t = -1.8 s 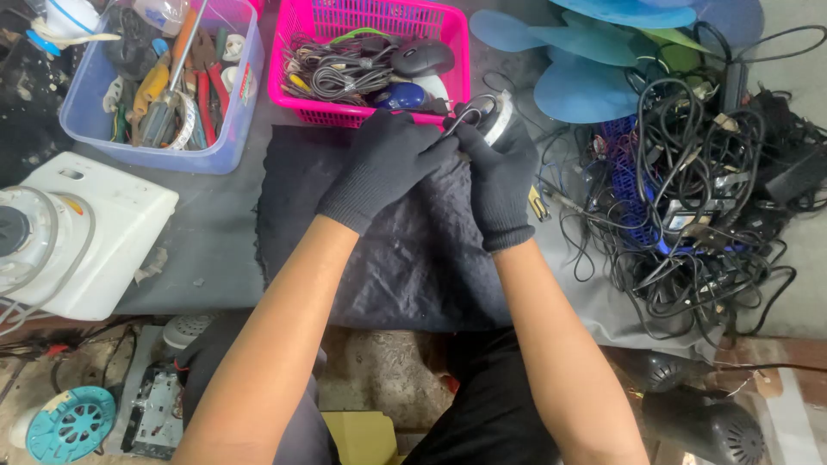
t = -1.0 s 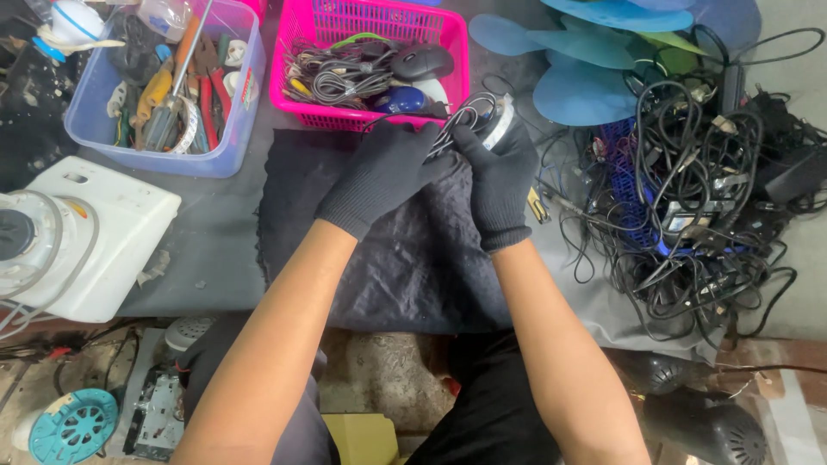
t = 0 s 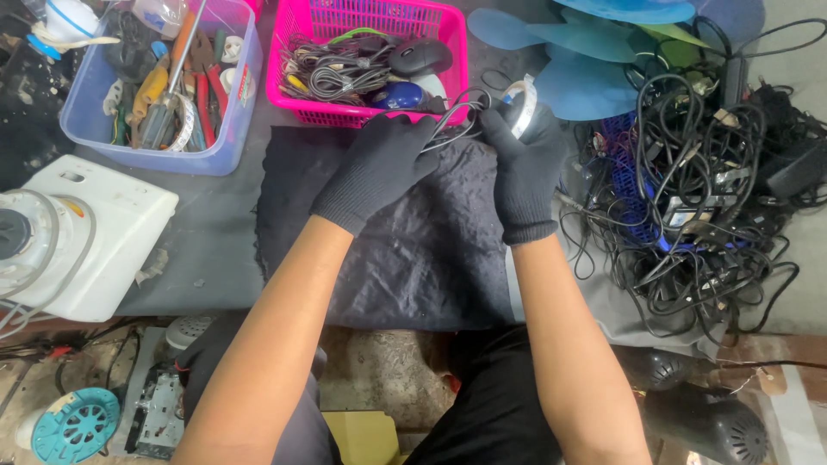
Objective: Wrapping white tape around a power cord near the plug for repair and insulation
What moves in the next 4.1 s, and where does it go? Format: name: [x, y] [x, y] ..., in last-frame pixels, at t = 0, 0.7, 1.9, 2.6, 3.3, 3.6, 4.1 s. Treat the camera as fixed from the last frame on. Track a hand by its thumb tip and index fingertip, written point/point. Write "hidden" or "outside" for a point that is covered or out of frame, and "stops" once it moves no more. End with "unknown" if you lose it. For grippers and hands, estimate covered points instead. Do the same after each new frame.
coiled black cord: [447, 129] [453, 134] [454, 139] [458, 135] [463, 136] [459, 133] [457, 119]
white tape roll: [518, 107] [516, 111] [478, 120] [482, 111] [487, 117] [505, 105] [504, 135]
left hand: [448, 153]/[433, 136] [440, 158]/[425, 147] [458, 163]/[442, 155] [465, 150]/[446, 160] [456, 146]/[442, 142] [458, 147]/[440, 145] [446, 138]/[426, 139]
right hand: [486, 110]/[505, 119] [466, 141]/[494, 113] [445, 142]/[461, 112] [449, 131]/[476, 102] [463, 115]/[475, 107] [481, 93]/[490, 83] [510, 131]/[494, 158]

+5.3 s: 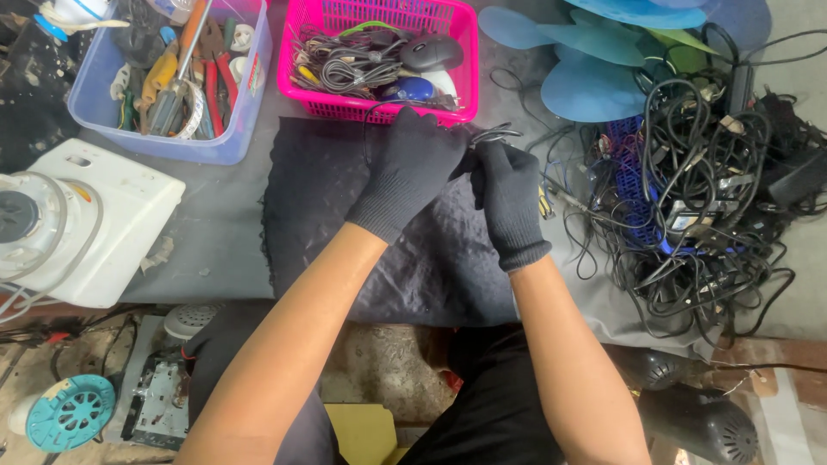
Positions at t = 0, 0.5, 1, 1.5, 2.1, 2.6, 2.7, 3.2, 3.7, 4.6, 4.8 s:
coiled black cord: [481, 137] [496, 134] [492, 133] [490, 135] [484, 131] [486, 127] [491, 126] [500, 153] [481, 149] [464, 125] [469, 120]
white tape roll: hidden hidden [490, 180] [488, 180] [478, 168] [473, 159] [471, 148] [484, 121] [478, 104] [480, 110] [485, 110]
left hand: [441, 146]/[453, 139] [467, 135]/[468, 137] [474, 132]/[460, 140] [483, 148]/[468, 144] [476, 131]/[463, 136] [474, 124]/[457, 133] [472, 126]/[456, 133] [476, 157]/[462, 163] [453, 140]/[448, 136] [459, 123]/[433, 144] [455, 137]/[434, 149]
right hand: [478, 142]/[471, 169] [482, 141]/[472, 173] [479, 137]/[470, 170] [478, 142]/[470, 185] [469, 159]/[452, 159] [472, 150]/[480, 146] [472, 149]/[481, 140] [501, 122]/[512, 143] [470, 118]/[477, 138] [493, 121]/[489, 153] [502, 125]/[484, 151]

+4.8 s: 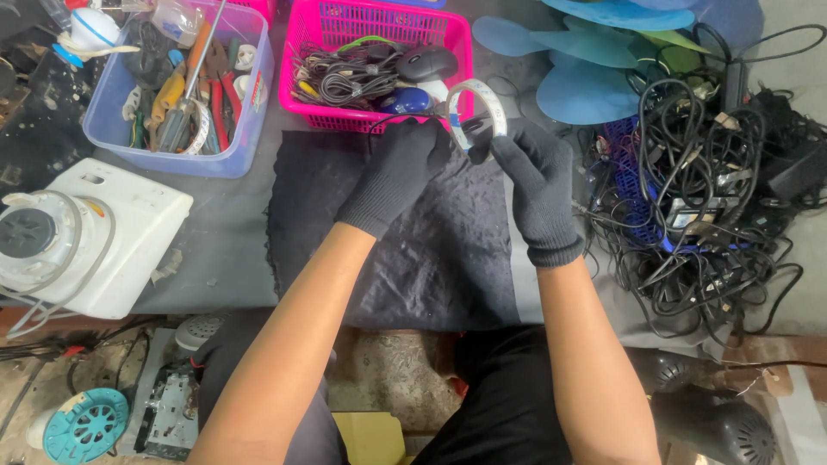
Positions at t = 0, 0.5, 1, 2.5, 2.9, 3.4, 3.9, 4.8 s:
coiled black cord: [465, 127] [461, 111] [470, 121] [477, 161] [473, 160] [466, 131] [452, 133] [464, 122]
white tape roll: [476, 115] [476, 143] [467, 158] [468, 142] [474, 112] [452, 96] [462, 125] [450, 154]
left hand: [452, 143]/[432, 155] [443, 121]/[428, 142] [445, 122]/[441, 112] [460, 142]/[469, 147] [454, 145]/[444, 153] [445, 134]/[442, 126] [437, 118]/[452, 112] [424, 118]/[449, 124]
right hand: [492, 129]/[477, 154] [483, 144]/[470, 177] [466, 149]/[458, 178] [489, 114]/[493, 129] [472, 115]/[457, 116] [434, 134]/[451, 136] [460, 151]/[462, 168] [481, 128]/[494, 90]

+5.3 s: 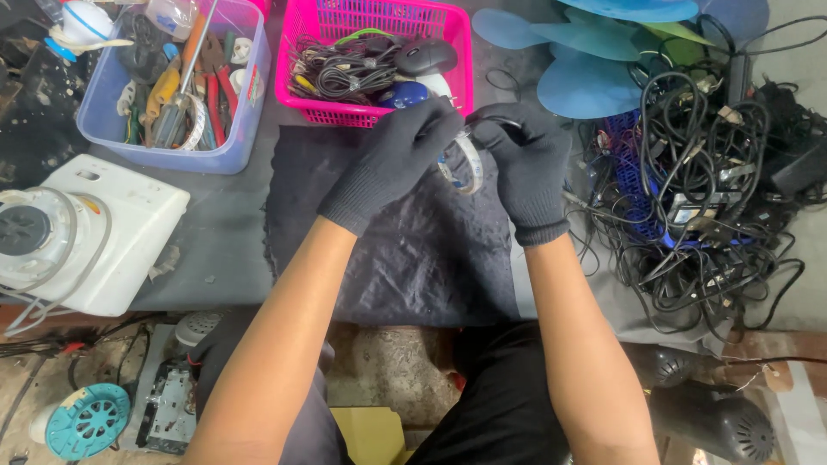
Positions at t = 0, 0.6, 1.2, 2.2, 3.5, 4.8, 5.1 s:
coiled black cord: [470, 123] [458, 107] [469, 120] [459, 99] [439, 93] [424, 85] [425, 85]
white tape roll: [460, 161] [445, 160] [454, 163] [438, 149] [433, 142] [411, 127] [411, 127]
yellow utility knife: hidden hidden hidden hidden [521, 136] [477, 112] [475, 111]
left hand: [458, 124]/[457, 131] [441, 102]/[415, 127] [452, 114]/[437, 130] [440, 116]/[443, 119] [458, 136]/[434, 128] [433, 128]/[419, 113] [434, 130]/[418, 113]
right hand: [466, 120]/[474, 120] [457, 148]/[460, 158] [452, 131]/[452, 161] [504, 116]/[475, 141] [522, 149]/[528, 142] [471, 124]/[459, 137] [477, 125]/[474, 103]

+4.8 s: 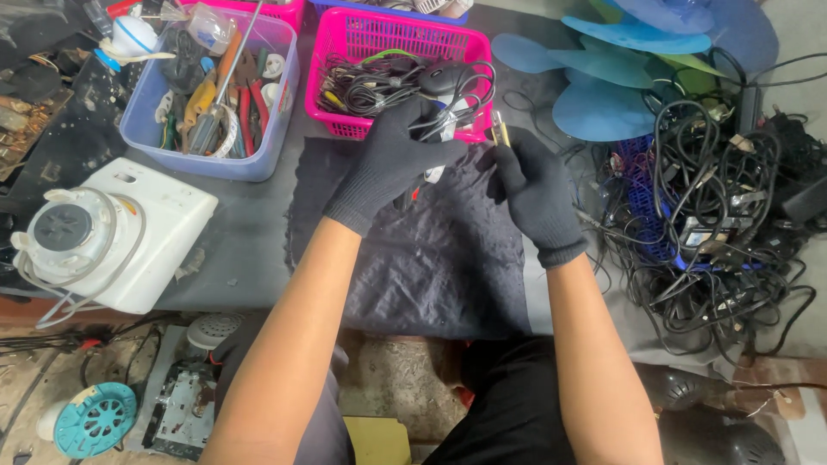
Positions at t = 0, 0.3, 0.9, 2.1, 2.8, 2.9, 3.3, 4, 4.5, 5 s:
coiled black cord: [454, 106] [454, 106] [459, 112] [460, 113] [485, 124] [486, 126] [491, 143] [491, 145] [492, 138] [481, 127]
white tape roll: [439, 145] [438, 145] [441, 148] [443, 154] [477, 165] [477, 167] [469, 173] [471, 171] [474, 163] [467, 157]
yellow utility knife: [501, 133] [500, 132] [476, 149] [517, 148] hidden hidden hidden hidden hidden hidden
left hand: [460, 146]/[447, 132] [460, 148]/[445, 132] [463, 152]/[446, 134] [471, 157]/[446, 128] [489, 173]/[470, 138] [490, 175]/[474, 140] [481, 180]/[477, 144] [482, 178]/[479, 147] [488, 173]/[477, 145] [488, 167]/[473, 130]
right hand: [496, 144]/[483, 156] [501, 145]/[500, 124] [489, 163]/[482, 139] [511, 155]/[512, 133] [486, 154]/[493, 138] [501, 147]/[510, 118] [484, 157]/[489, 151] [485, 148]/[488, 157] [489, 147]/[492, 153] [517, 133]/[509, 137]

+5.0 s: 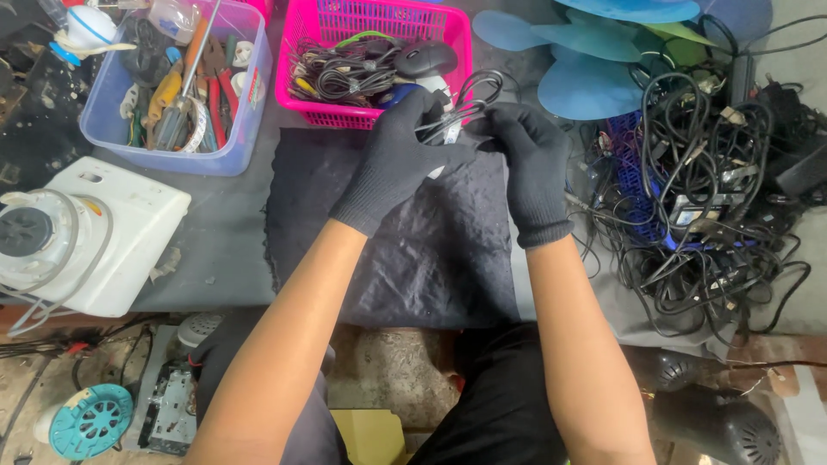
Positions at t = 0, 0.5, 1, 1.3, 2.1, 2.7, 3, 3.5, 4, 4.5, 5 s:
coiled black cord: [457, 111] [460, 112] [461, 114] [461, 115] [458, 138] [451, 126] [452, 132] stops
white tape roll: [445, 143] [454, 152] [526, 132] [521, 143] [515, 141] [508, 138] hidden hidden hidden hidden hidden
left hand: [467, 153]/[450, 114] [469, 148]/[446, 121] [474, 149]/[440, 133] [475, 149]/[445, 129] [460, 166]/[449, 134] [435, 141]/[440, 116] [456, 149]/[454, 113] [466, 147]/[457, 129] [459, 147]/[457, 125] [471, 140]/[460, 123] [461, 140]/[453, 134]
right hand: [495, 116]/[487, 121] [465, 146]/[458, 143] [544, 141]/[535, 156] [542, 142]/[540, 152] [479, 115]/[484, 106] [477, 128]/[487, 77] [466, 131]/[464, 105] [469, 133]/[469, 109] [470, 129]/[468, 106] [476, 124]/[469, 120] [478, 131]/[469, 127]

